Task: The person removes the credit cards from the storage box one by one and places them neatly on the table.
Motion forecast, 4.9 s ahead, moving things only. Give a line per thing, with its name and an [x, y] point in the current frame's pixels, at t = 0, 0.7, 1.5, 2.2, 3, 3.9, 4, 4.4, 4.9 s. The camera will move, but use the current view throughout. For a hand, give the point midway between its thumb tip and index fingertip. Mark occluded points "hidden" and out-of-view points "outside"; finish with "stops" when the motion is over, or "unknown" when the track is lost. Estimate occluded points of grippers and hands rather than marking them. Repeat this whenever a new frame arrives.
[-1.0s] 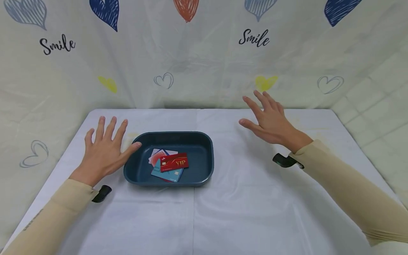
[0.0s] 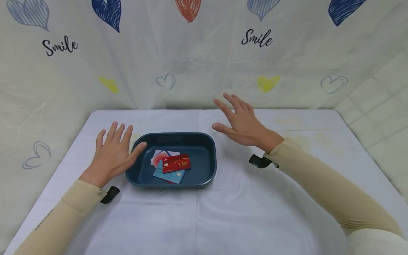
left hand: [142, 137] [143, 141] [140, 146] stops
right hand: [219, 113] [195, 120] [178, 133] [175, 146] [178, 153] [181, 162] stops

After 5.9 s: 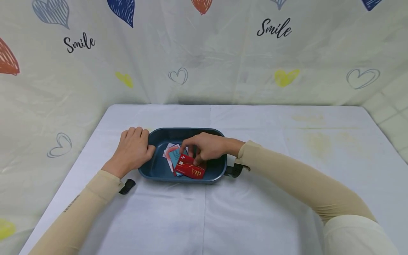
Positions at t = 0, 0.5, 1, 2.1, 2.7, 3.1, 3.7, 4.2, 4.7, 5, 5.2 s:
red VIP card: [191, 167] [187, 164] [187, 162] [190, 159] [192, 155] [196, 150] [203, 147] [212, 145] [220, 144] [225, 143] [227, 143]
right hand: [192, 159] [190, 156] [190, 153] [195, 148] [199, 145] [205, 141] [214, 137] [223, 135] [232, 135] [237, 134] [239, 134]

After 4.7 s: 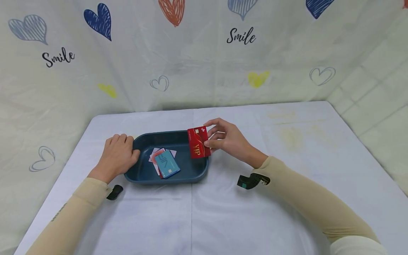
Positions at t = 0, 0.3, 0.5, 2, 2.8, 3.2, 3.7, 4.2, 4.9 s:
red VIP card: [199, 142] [205, 141] [207, 140] [220, 135] [219, 143] [218, 145] [219, 147] [219, 148] [214, 149]
right hand: [210, 134] [214, 133] [216, 132] [229, 130] [228, 137] [228, 142] [228, 144] [228, 144] [228, 140]

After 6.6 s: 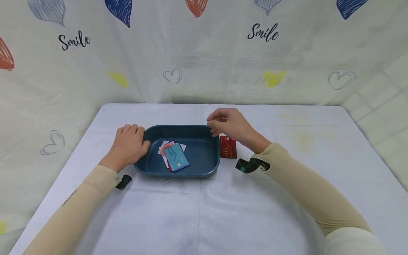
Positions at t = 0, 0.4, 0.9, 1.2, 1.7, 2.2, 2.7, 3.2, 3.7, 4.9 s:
right hand: [213, 122] [202, 121] [188, 120] [181, 122] [175, 129] [174, 135] [174, 141] [174, 145] [175, 151] [177, 155]

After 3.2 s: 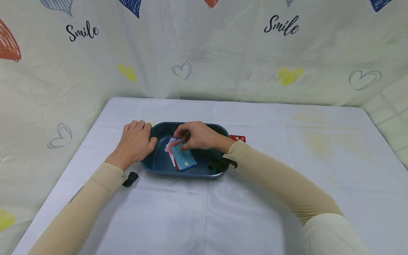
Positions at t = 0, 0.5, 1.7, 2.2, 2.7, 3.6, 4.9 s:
right hand: [182, 144] [184, 150] [185, 153] stops

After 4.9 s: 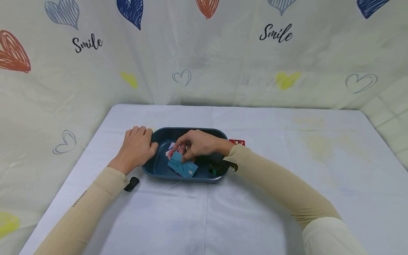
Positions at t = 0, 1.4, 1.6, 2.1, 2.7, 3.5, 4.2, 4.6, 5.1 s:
teal VIP card: [182, 165] [186, 158] [188, 155] [194, 151] [205, 148] [217, 144] [227, 140] [234, 140] [242, 141]
right hand: [183, 158] [189, 149] [193, 145] [200, 140] [212, 137] [226, 133] [238, 130] [245, 130] [254, 132]

